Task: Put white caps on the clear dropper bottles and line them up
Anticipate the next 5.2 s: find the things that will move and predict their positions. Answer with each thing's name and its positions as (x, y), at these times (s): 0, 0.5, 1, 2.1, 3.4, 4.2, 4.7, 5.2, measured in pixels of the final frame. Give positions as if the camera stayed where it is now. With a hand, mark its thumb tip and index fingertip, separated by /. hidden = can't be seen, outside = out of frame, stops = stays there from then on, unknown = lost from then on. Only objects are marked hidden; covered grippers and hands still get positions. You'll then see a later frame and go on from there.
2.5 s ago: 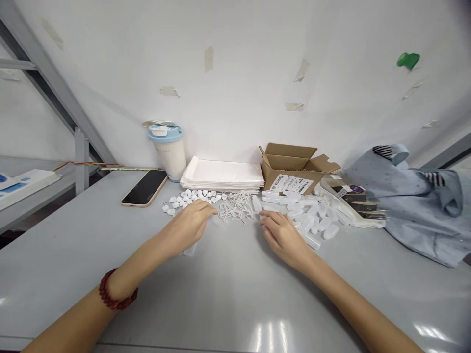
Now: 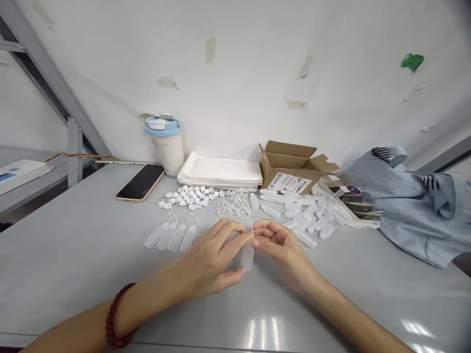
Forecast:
clear dropper bottle: (247, 256) (251, 255) (249, 253) (230, 251) (197, 241) (206, 241) (198, 241) (194, 239)
white cap with thin stem: (251, 227) (252, 228) (253, 227) (235, 227) hidden (211, 217) hidden hidden
left hand: (240, 261)/(257, 240) (244, 266)/(260, 236) (242, 264)/(257, 237) (225, 265)/(239, 240) (191, 253)/(205, 232) (202, 252)/(212, 236) (189, 249)/(204, 238) (184, 248)/(202, 237)
right hand: (253, 241)/(253, 230) (256, 237)/(255, 223) (256, 235)/(254, 225) (243, 255)/(245, 230) (245, 242)/(246, 232) stops

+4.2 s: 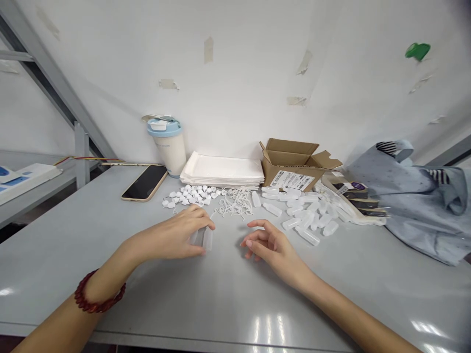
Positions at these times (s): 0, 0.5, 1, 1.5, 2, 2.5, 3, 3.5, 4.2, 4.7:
clear dropper bottle: (208, 238) (201, 238) (197, 237) (199, 237) (201, 231) (201, 231) (201, 231) (201, 231) (201, 231) hidden
clear dropper bottle: (272, 209) (272, 209) (272, 209) (272, 209) (270, 209) (267, 209) (265, 209) (242, 235) (246, 239) (243, 245)
white cap with thin stem: hidden hidden hidden hidden hidden hidden (220, 208) (235, 220) (241, 221) (247, 224)
left hand: (205, 249)/(214, 234) (192, 246)/(207, 236) (187, 245)/(205, 234) (188, 246)/(207, 231) (210, 242)/(214, 222) (224, 229)/(228, 218) (220, 213)/(227, 210) (235, 224)/(238, 225) (234, 233)/(247, 231) (245, 255)/(254, 230)
right hand: (246, 239)/(247, 229) (246, 238)/(248, 229) (246, 238)/(248, 229) (247, 238)/(248, 229) (260, 224)/(259, 213) (267, 220)/(263, 210) (272, 217)/(265, 219) (242, 240)/(244, 227) (244, 240)/(237, 224) (247, 241)/(238, 230)

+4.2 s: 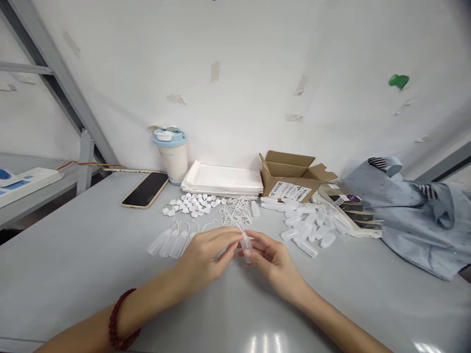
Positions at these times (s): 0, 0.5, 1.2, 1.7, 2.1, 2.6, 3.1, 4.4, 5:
clear dropper bottle: (247, 249) (243, 255) (230, 251) (209, 246) (206, 248) (207, 250) (220, 251) (209, 245) (207, 249)
white cap with thin stem: (241, 230) (247, 234) (231, 231) hidden hidden hidden hidden hidden hidden
left hand: (235, 243)/(247, 242) (244, 266)/(253, 240) (228, 258)/(236, 242) (206, 257)/(215, 241) (202, 259)/(214, 245) (200, 259)/(215, 245) (211, 264)/(223, 245) (207, 257)/(216, 239) (202, 262)/(213, 244)
right hand: (243, 250)/(236, 233) (247, 251)/(238, 240) (245, 248)/(235, 237) (255, 236)/(248, 229) (256, 236)/(248, 227) (267, 226)/(259, 218) (266, 229)/(254, 218) stops

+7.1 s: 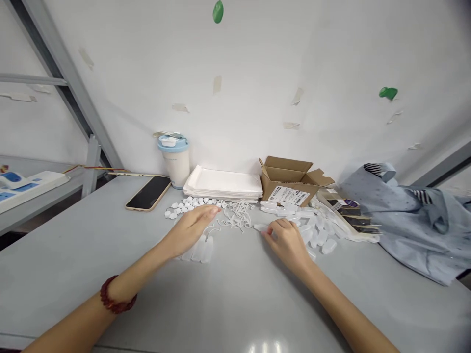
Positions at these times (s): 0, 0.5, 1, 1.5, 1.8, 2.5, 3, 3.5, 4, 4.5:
clear dropper bottle: (261, 227) (253, 233) (246, 243) (247, 243) (246, 242) (245, 250) (242, 259) (244, 247) (241, 250) (242, 251)
white cap with thin stem: (221, 209) (229, 226) (234, 231) (233, 229) (232, 230) (232, 241) (231, 248) (235, 233) (240, 236) (244, 235)
left hand: (218, 211)/(222, 215) (224, 226)/(224, 227) (227, 229)/(228, 232) (225, 229)/(226, 232) (225, 227)/(226, 232) (238, 242)/(235, 249) (242, 254)/(239, 256) (217, 224)/(218, 227) (240, 263)/(247, 245) (243, 265)/(251, 246)
right hand: (266, 231)/(267, 237) (256, 240)/(257, 227) (249, 251)/(249, 234) (249, 250)/(250, 236) (250, 251)/(251, 234) (245, 260)/(244, 238) (239, 272)/(236, 247) (243, 257)/(242, 243) (237, 254)/(241, 244) (241, 253)/(241, 243)

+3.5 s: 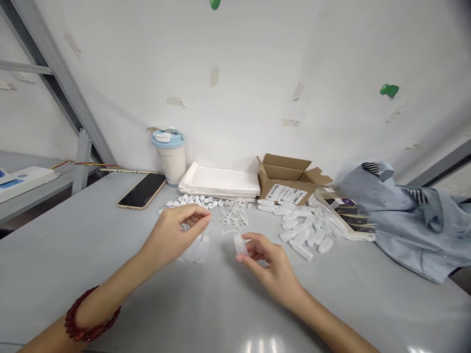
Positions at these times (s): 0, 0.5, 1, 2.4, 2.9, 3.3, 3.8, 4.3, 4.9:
clear dropper bottle: (240, 246) (237, 249) (238, 250) (214, 251) (209, 252) stops
white cap with thin stem: (231, 231) (236, 235) (240, 233) (216, 231) (213, 234) (213, 234) hidden hidden hidden
left hand: (212, 222)/(213, 225) (236, 262)/(243, 244) (239, 264)/(247, 245) (213, 260)/(219, 243) (207, 264)/(214, 247) (206, 263)/(214, 246) stops
right hand: (239, 256)/(238, 242) (233, 253)/(237, 243) (237, 252)/(237, 242) (220, 267)/(219, 245) (217, 280)/(212, 250) (217, 282)/(212, 250) (217, 281)/(211, 253) (218, 280)/(213, 260) (218, 280)/(212, 261)

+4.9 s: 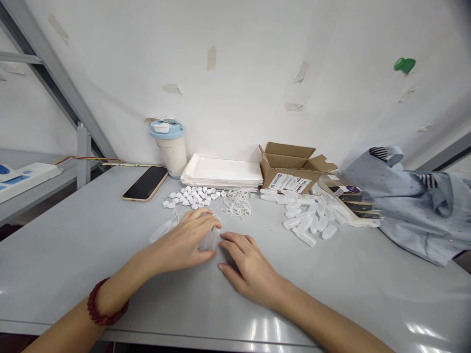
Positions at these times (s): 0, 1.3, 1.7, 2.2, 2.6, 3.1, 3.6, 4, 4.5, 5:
clear dropper bottle: (291, 224) (291, 224) (289, 222) (290, 222) (287, 219) (279, 215) (280, 214) (275, 218) (256, 226) (256, 226)
white cap with thin stem: hidden hidden hidden hidden hidden (205, 196) (214, 198) (214, 198) (242, 223) (231, 219)
left hand: (209, 248)/(221, 232) (213, 230)/(218, 225) (212, 214)/(228, 216) (214, 209)/(227, 212) (213, 202)/(222, 197) (216, 194)/(217, 197) (220, 199)/(226, 194) (220, 198)/(225, 196) (239, 220)/(242, 223) (238, 220)/(240, 222)
right hand: (223, 265)/(217, 248) (239, 244)/(235, 229) (298, 220)/(282, 213) (303, 225)/(285, 218) (297, 224)/(283, 220) (285, 219)/(275, 213) (281, 217)/(272, 211) (272, 219)/(264, 213) (258, 228)/(255, 209) (258, 227)/(263, 224)

